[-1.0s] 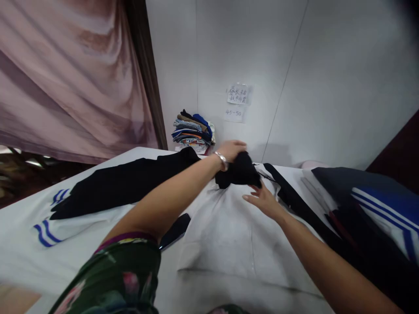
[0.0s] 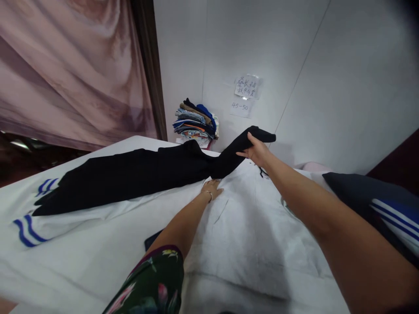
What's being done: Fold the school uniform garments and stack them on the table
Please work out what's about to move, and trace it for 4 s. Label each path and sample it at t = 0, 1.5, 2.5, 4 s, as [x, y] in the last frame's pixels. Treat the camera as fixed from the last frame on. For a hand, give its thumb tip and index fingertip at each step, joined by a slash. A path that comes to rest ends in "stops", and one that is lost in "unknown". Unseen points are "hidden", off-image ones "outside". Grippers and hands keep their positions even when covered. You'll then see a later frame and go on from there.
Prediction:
black and white hoodie: [249, 222] [250, 227] [282, 233] [280, 237]
left hand: [223, 189]/[221, 182] [212, 195]/[205, 195] [256, 201]/[256, 208] [242, 220]/[236, 210]
right hand: [247, 133]/[241, 137] [258, 117]/[252, 122] [321, 142]/[312, 136] [335, 249]/[328, 234]

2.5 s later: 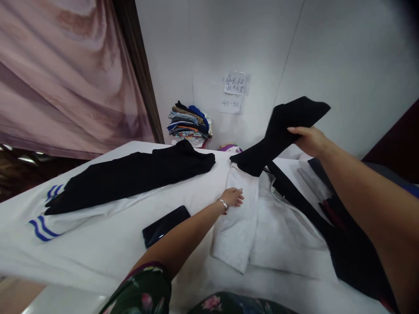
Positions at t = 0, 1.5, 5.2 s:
black and white hoodie: [262, 214] [262, 218] [222, 201]
left hand: [242, 189]/[243, 195] [225, 205]/[222, 198] [193, 224]/[191, 218]
right hand: [287, 129]/[281, 125] [312, 224]/[309, 213] [278, 154]/[279, 151]

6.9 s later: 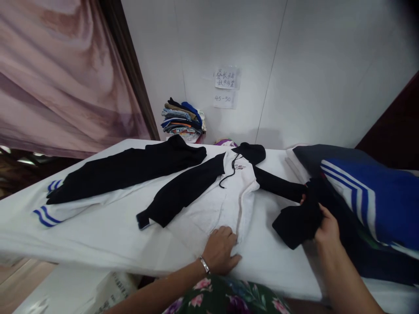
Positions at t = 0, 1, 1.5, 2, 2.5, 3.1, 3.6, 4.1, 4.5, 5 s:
black and white hoodie: [216, 196] [198, 190] [200, 192] [200, 183] [203, 184] [203, 180] [224, 199] [234, 200] [234, 204] [234, 204]
left hand: [239, 259]/[236, 244] [179, 205]/[182, 209] [180, 221]/[178, 217] [164, 204]/[161, 197] [164, 205]/[161, 201] [170, 198]/[162, 194] [166, 202]/[168, 200] [157, 215]/[142, 206] [155, 228]/[138, 218] [161, 239]/[142, 228]
right hand: [314, 204]/[305, 200] [233, 101]/[228, 107] [249, 172]/[249, 161] [256, 154]/[255, 156] [252, 154]/[256, 150] [248, 155]/[247, 159] [289, 187]/[297, 188] [300, 211]/[310, 197] [254, 216]/[248, 205] [249, 223]/[244, 213]

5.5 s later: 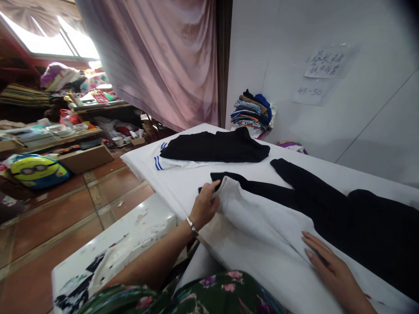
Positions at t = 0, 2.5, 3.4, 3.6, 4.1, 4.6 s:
black and white hoodie: [295, 222] [264, 200] [281, 210] [281, 212] [286, 224] [283, 221]
right hand: [307, 254]/[301, 238] outside [324, 198]/[328, 200] unknown

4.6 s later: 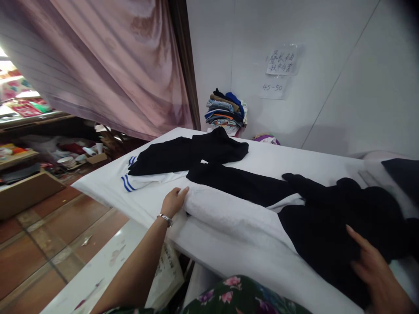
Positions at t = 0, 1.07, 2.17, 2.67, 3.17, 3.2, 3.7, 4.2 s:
black and white hoodie: [275, 216] [261, 205] [262, 207] [265, 208] [263, 205] stops
left hand: [188, 189]/[184, 197] [228, 208]/[227, 195] [232, 208]/[232, 200] [239, 222]/[241, 215] unknown
right hand: [343, 228]/[337, 223] [356, 214]/[344, 212] [256, 230]/[247, 219] [258, 237]/[248, 222] [298, 258]/[279, 241] [301, 259]/[284, 244] [351, 271]/[335, 258] [361, 269]/[343, 256]

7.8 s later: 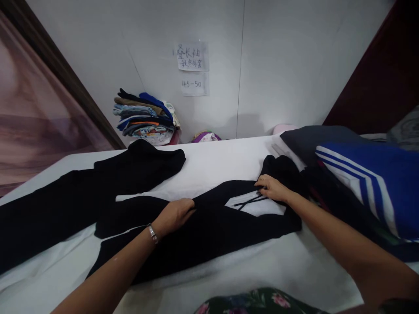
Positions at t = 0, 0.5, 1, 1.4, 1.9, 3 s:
black and white hoodie: [216, 225] [214, 229] [215, 226] [217, 223] [219, 222] [199, 211]
left hand: [194, 209]/[192, 212] [194, 213]/[196, 210] [190, 194]/[184, 200] [169, 200]/[163, 202] [162, 200]/[159, 191] [164, 198]/[162, 188]
right hand: [260, 190]/[254, 188] [247, 192]/[231, 181] [238, 181]/[244, 188] [239, 185]/[247, 185] [255, 182]/[253, 175] [250, 178]/[248, 169]

